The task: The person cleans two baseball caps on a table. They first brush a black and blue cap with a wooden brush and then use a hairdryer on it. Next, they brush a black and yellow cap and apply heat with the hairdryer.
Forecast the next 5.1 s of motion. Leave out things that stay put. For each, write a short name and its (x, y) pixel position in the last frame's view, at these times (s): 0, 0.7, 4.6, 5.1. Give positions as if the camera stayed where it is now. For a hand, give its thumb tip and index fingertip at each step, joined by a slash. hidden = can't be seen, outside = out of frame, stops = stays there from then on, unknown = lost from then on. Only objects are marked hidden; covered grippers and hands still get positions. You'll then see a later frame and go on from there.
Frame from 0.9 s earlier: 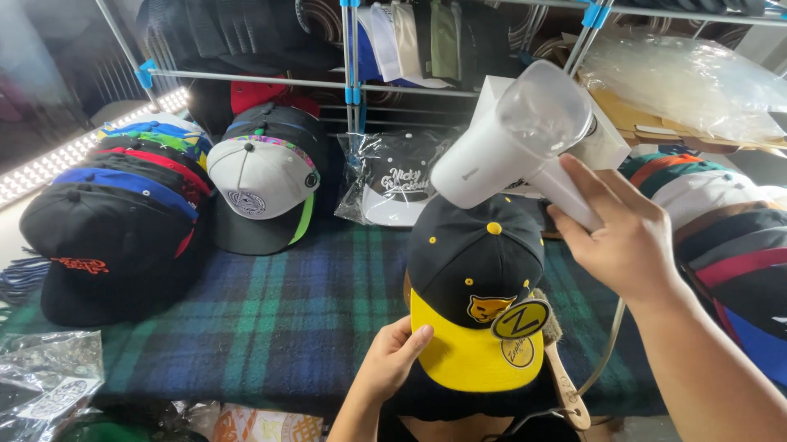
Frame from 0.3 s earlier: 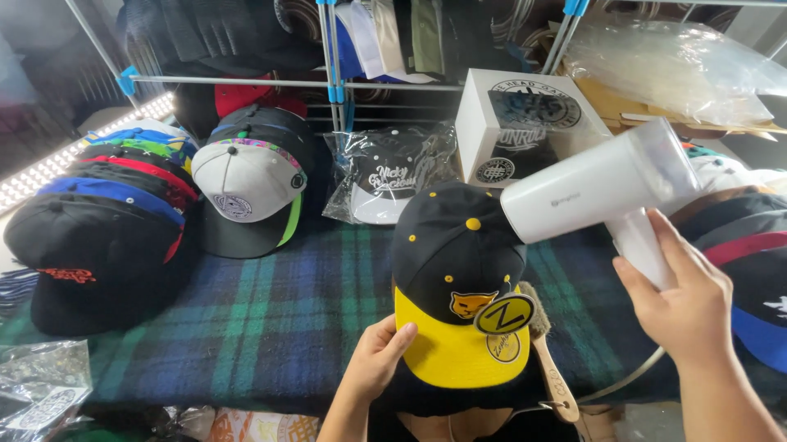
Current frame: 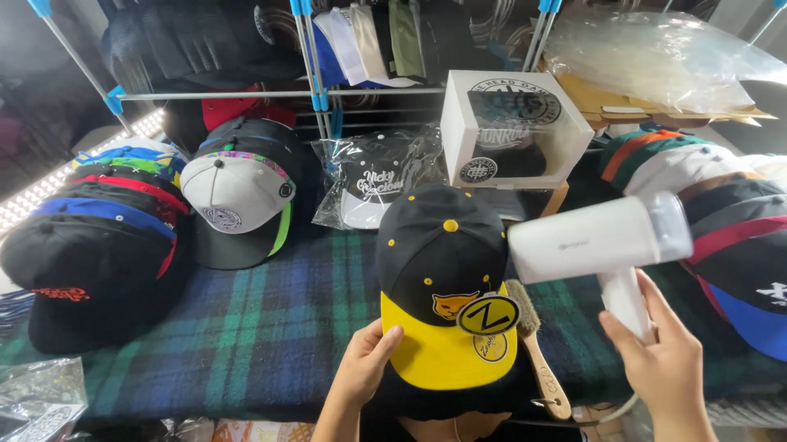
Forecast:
white hair dryer: (599, 241) (611, 317) hidden hidden
right hand: (608, 318)/(638, 274) (609, 395)/(638, 362) (488, 278)/(467, 226) (502, 270)/(466, 230)

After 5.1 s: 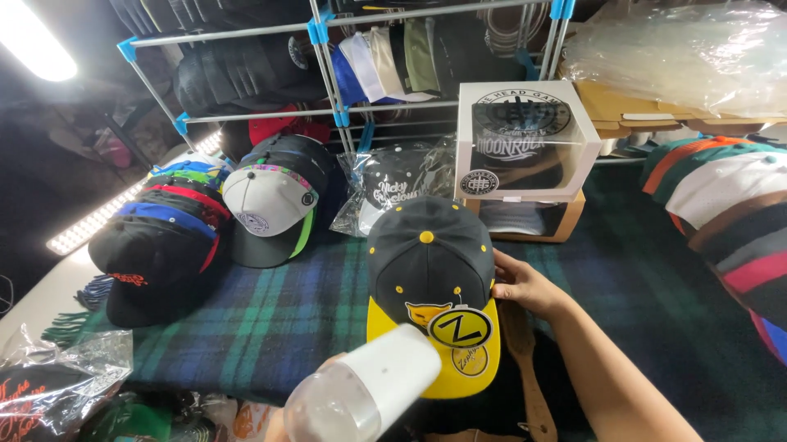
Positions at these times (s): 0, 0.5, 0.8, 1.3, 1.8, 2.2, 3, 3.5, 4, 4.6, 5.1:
white hair dryer: hidden (421, 406) (438, 378) (426, 302) (388, 166) (317, 181) (285, 275) (291, 343) (355, 397) (484, 408) (535, 236)
right hand: (495, 290)/(471, 246) (491, 292)/(469, 250) (490, 292)/(471, 245) (485, 294)/(469, 266) (479, 295)/(472, 241) (482, 299)/(471, 246) (488, 293)/(467, 264) (490, 292)/(470, 268) (487, 292)/(471, 265) (487, 293)/(474, 261) (486, 294)/(474, 274)

